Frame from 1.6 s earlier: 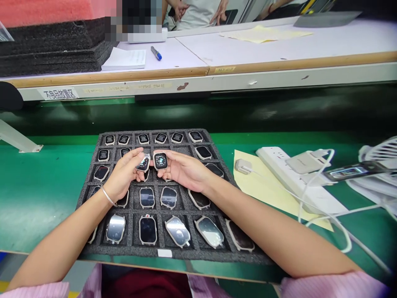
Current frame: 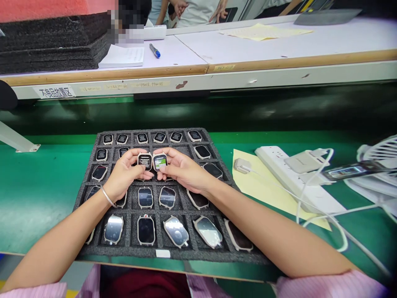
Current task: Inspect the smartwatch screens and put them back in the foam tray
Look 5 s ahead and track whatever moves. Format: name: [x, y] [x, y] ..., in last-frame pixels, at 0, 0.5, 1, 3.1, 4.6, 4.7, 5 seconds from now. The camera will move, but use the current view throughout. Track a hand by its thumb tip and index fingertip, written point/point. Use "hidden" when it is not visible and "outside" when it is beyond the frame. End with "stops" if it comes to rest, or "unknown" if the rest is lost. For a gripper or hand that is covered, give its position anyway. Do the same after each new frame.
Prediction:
silver smartwatch body: [145, 162] [146, 164] [147, 164] hidden [145, 140] stops
silver smartwatch body: [160, 161] [162, 163] [162, 164] hidden [166, 138] stops
right hand: [158, 171]/[154, 155] [158, 161]/[156, 156] [158, 167]/[156, 156] unknown

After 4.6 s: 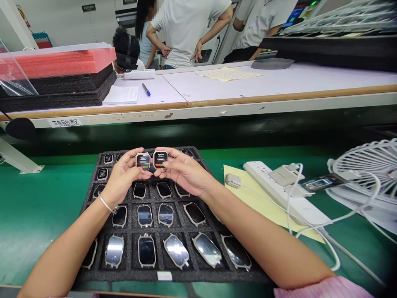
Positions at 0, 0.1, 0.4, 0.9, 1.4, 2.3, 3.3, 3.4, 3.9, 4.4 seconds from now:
silver smartwatch body: [143, 161] [143, 161] [143, 161] [142, 161] [143, 162] [142, 161] [147, 165] [147, 164] [143, 148] [136, 43]
silver smartwatch body: [161, 159] [161, 160] [161, 159] [160, 159] [160, 160] [159, 160] [164, 160] [164, 161] [162, 146] [176, 31]
left hand: [146, 168]/[143, 150] [146, 168]/[143, 150] [146, 168]/[143, 150] [147, 169]/[143, 152] [147, 170]/[143, 151] [149, 171]/[143, 152] [146, 169]/[148, 154] [146, 170]/[148, 154] [141, 154]/[143, 135] [147, 69]/outside
right hand: [161, 164]/[157, 151] [161, 166]/[157, 151] [162, 168]/[156, 150] [163, 170]/[157, 150] [162, 170]/[157, 152] [160, 170]/[155, 152] [161, 170]/[159, 153] [161, 171]/[159, 153] [164, 135]/[157, 135] outside

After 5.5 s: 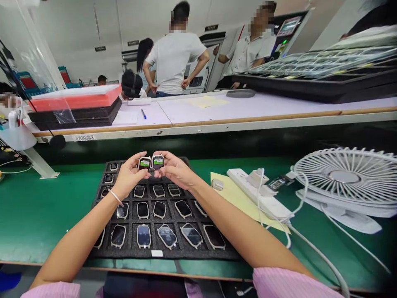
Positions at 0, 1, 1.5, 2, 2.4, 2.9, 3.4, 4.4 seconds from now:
silver smartwatch body: [145, 164] [144, 181] [145, 182] [145, 182] [145, 182] [144, 181] [144, 182] [138, 175]
silver smartwatch body: [158, 162] [155, 179] [156, 180] [156, 179] [156, 180] [158, 179] [158, 179] [157, 175]
left hand: [151, 171]/[146, 153] [148, 184]/[145, 174] [150, 184]/[146, 174] [147, 184]/[146, 174] [146, 183]/[146, 174] [144, 184]/[143, 174] [142, 182]/[142, 174] [144, 180]/[138, 167]
right hand: [159, 170]/[155, 155] [157, 184]/[153, 173] [155, 182]/[153, 173] [155, 182]/[153, 174] [156, 185]/[153, 174] [156, 182]/[154, 173] [156, 178]/[154, 173] [156, 183]/[154, 167]

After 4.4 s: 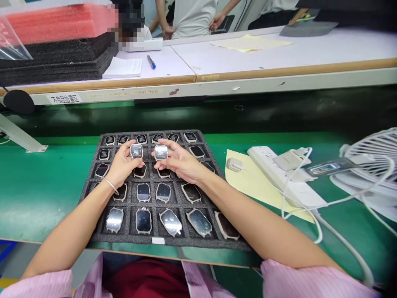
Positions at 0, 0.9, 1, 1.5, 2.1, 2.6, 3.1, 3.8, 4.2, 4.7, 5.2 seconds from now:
silver smartwatch body: [102, 170] [102, 170] [102, 171] [132, 157] [138, 162] stops
silver smartwatch body: [197, 151] [193, 151] [193, 152] [173, 147] [149, 163] stops
left hand: [144, 159]/[137, 141] [105, 159]/[99, 165] [105, 167]/[98, 172] [140, 153]/[136, 151] [143, 166]/[142, 157] stops
right hand: [160, 162]/[158, 142] [189, 145]/[193, 145] [191, 148]/[196, 148] [169, 147]/[174, 146] [152, 167]/[147, 156] [154, 167]/[146, 156] stops

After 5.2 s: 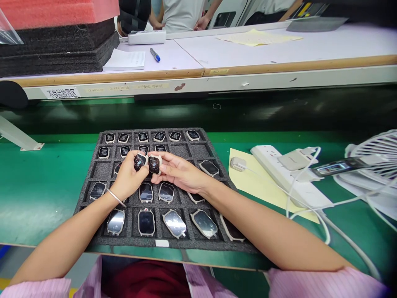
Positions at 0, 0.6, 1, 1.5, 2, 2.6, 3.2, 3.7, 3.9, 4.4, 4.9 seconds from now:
silver smartwatch body: [140, 162] [140, 162] [140, 161] [144, 159] [146, 161] [147, 162] [148, 162] [149, 164] [149, 164] [148, 164] [146, 161]
silver smartwatch body: [154, 165] [155, 164] [155, 162] [161, 159] stops
left hand: [146, 165]/[144, 156] [148, 165]/[143, 155] [150, 165]/[145, 155] [144, 155]/[145, 152] [148, 164]/[145, 153] [150, 164]/[146, 155] [151, 163]/[147, 155] [148, 164]/[149, 156] [149, 165]/[149, 156] [149, 163]/[147, 156] [153, 167]/[148, 151]
right hand: [159, 167]/[149, 155] [159, 166]/[149, 155] [159, 163]/[150, 155] [163, 155]/[157, 150] [160, 166]/[155, 153] stops

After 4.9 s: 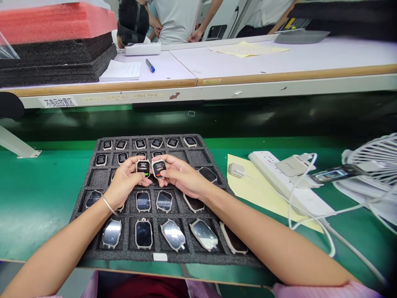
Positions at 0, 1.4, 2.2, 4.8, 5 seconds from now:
silver smartwatch body: [143, 169] [134, 147] [145, 145] [142, 149] [140, 142]
silver smartwatch body: [159, 168] [189, 205] [170, 140] [207, 145] [169, 138]
left hand: [149, 175]/[144, 158] [150, 158]/[142, 129] [143, 133]/[145, 134] [134, 135]/[146, 134] [145, 147]/[141, 128]
right hand: [157, 174]/[153, 161] [207, 246]/[161, 198] [175, 125]/[163, 128] [205, 116]/[180, 123] [169, 134]/[162, 125]

